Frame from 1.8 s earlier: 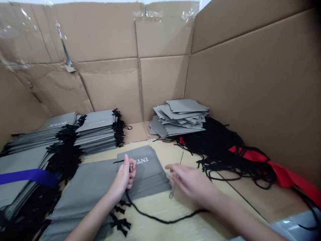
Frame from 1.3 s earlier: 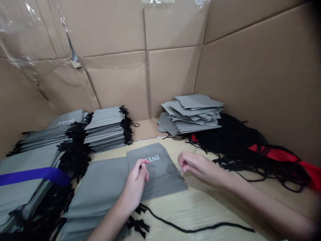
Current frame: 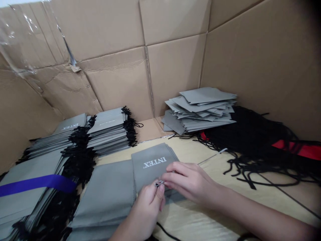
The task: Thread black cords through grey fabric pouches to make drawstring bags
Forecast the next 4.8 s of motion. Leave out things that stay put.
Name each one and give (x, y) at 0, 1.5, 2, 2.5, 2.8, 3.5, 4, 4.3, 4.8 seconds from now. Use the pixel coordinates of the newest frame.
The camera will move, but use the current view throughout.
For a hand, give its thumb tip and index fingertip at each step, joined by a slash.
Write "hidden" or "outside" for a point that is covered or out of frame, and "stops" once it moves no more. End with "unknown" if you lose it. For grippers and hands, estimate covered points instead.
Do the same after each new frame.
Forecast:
black cord: (168, 234) (169, 201) (212, 213) (236, 206) (235, 206) (226, 203) (230, 204) (234, 208) (233, 208)
long metal threading needle: (199, 163) (204, 173) (207, 154) (226, 151) (220, 155) (213, 154) (212, 154) (218, 158) (217, 159)
left hand: (164, 183)/(163, 205) (159, 173)/(161, 169) unknown
right hand: (167, 182)/(161, 180) (171, 191)/(165, 190) (180, 167)/(176, 165) (195, 166)/(194, 166) (194, 171)/(195, 171) (189, 174)/(191, 174) (189, 175)/(190, 174) (192, 178)/(194, 177) (191, 177)/(194, 179)

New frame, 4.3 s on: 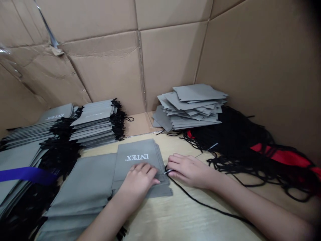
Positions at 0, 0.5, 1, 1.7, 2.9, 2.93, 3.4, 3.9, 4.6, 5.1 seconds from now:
grey INTEX fabric pouch: (137, 160) (138, 160) (134, 160) (138, 159) (139, 159) (139, 159) (139, 159) (140, 160) (137, 163) (139, 167)
black cord: (201, 204) (199, 204) (199, 204) (198, 205) (200, 206) (200, 206) (198, 205) (198, 206) (199, 207) (203, 211)
long metal threading needle: (194, 157) (193, 159) (195, 160) (197, 165) (199, 165) (199, 165) (198, 165) (198, 166) (199, 169) (206, 175)
left hand: (158, 180)/(157, 174) (154, 178)/(158, 175) (152, 174)/(160, 173) (152, 172)/(160, 171) (153, 172)/(160, 171) (153, 172)/(160, 171) (153, 172)/(160, 171) (155, 174)/(161, 172) (156, 175)/(159, 171) (158, 176)/(166, 173)
right hand: (169, 174)/(172, 173) (168, 173)/(172, 175) (167, 173)/(172, 174) (167, 171)/(171, 173) (167, 171)/(172, 174) (167, 171)/(172, 174) (167, 171)/(171, 174) (167, 174)/(171, 177) (170, 172)/(167, 172) (169, 175)/(165, 173)

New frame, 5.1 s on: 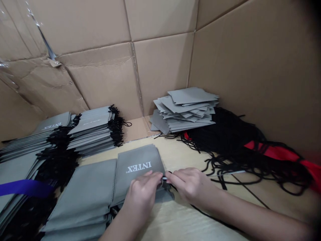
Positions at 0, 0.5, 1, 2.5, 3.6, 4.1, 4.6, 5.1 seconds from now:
grey INTEX fabric pouch: (138, 172) (135, 180) (128, 177) (143, 164) (148, 168) (148, 163) (150, 162) (147, 163)
black cord: (203, 213) (203, 214) (197, 204) (192, 187) (197, 187) (197, 185) (199, 185) (199, 187)
long metal threading needle: (204, 176) (197, 178) (171, 168) (169, 161) (152, 163) (149, 160) (153, 163) (148, 162)
left hand: (157, 180)/(166, 177) (150, 180)/(155, 184) (138, 177)/(146, 178) (118, 159)/(116, 165) (131, 165)/(132, 165) (124, 163)/(128, 160) (127, 168)/(131, 167) (126, 164)/(125, 163)
right hand: (169, 179)/(165, 176) (170, 180)/(166, 183) (174, 168)/(176, 169) (177, 161)/(176, 167) (171, 158)/(176, 164) (173, 157)/(180, 163) (172, 156)/(180, 160) (168, 159)/(176, 163)

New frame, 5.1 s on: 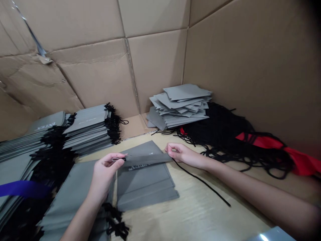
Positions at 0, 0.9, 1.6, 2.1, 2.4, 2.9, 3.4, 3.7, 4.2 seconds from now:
black cord: (196, 177) (190, 171) (189, 170) (187, 162) (189, 165) (191, 165) (190, 165) (189, 165) (187, 164)
left hand: (125, 159)/(124, 159) (114, 167)/(127, 155) (122, 160)/(123, 160) (119, 163)/(121, 165) (125, 163)/(126, 166) (124, 158)/(126, 163) (126, 162)/(124, 168) (123, 164)/(124, 170) (117, 157)/(118, 161)
right hand: (166, 153)/(173, 156) (166, 150)/(172, 154) stops

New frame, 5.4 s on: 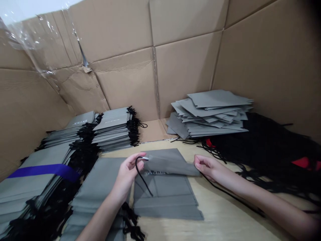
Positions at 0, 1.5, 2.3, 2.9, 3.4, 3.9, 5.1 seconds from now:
grey INTEX fabric pouch: (170, 164) (174, 149) (188, 138) (188, 142) (189, 146) (181, 152) (166, 184)
black cord: (208, 181) (211, 178) (220, 154) (223, 161) (222, 161) (217, 168) (208, 185)
long metal threading needle: (166, 161) (172, 140) hidden hidden hidden hidden (156, 176)
black cord: hidden hidden (245, 184) (186, 171) (151, 161) (82, 179) (88, 178)
left hand: (145, 162)/(145, 156) (134, 168)/(141, 173) (239, 197)/(242, 203) (130, 169)/(128, 174) (95, 145)/(91, 147) (125, 159)/(126, 156) (132, 179)/(138, 173)
right hand: (191, 163)/(201, 169) (199, 157)/(208, 160) (221, 141)/(228, 144) (215, 143)/(221, 148) (213, 145)/(219, 150) (205, 148)/(212, 154) (188, 169)/(187, 173)

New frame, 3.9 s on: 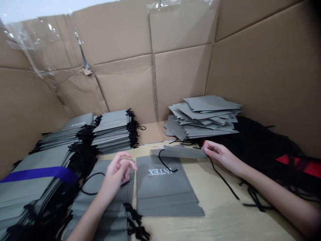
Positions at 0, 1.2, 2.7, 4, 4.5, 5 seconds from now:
grey INTEX fabric pouch: (181, 153) (168, 184) (164, 179) (151, 176) (152, 178) (154, 177)
black cord: (213, 166) (207, 182) (209, 189) (184, 175) (191, 186) (192, 182)
long metal threading needle: hidden (159, 175) (175, 173) (195, 155) (213, 156) (213, 156)
left hand: (128, 159)/(129, 157) (136, 179)/(142, 173) (148, 178)/(140, 189) (132, 172)/(123, 182) (135, 172)/(124, 179) (138, 188)/(125, 189)
right hand: (202, 148)/(209, 154) (188, 169)/(187, 173) (191, 172)/(187, 173) (219, 146)/(220, 151) (187, 164)/(179, 152) (179, 176)/(178, 176)

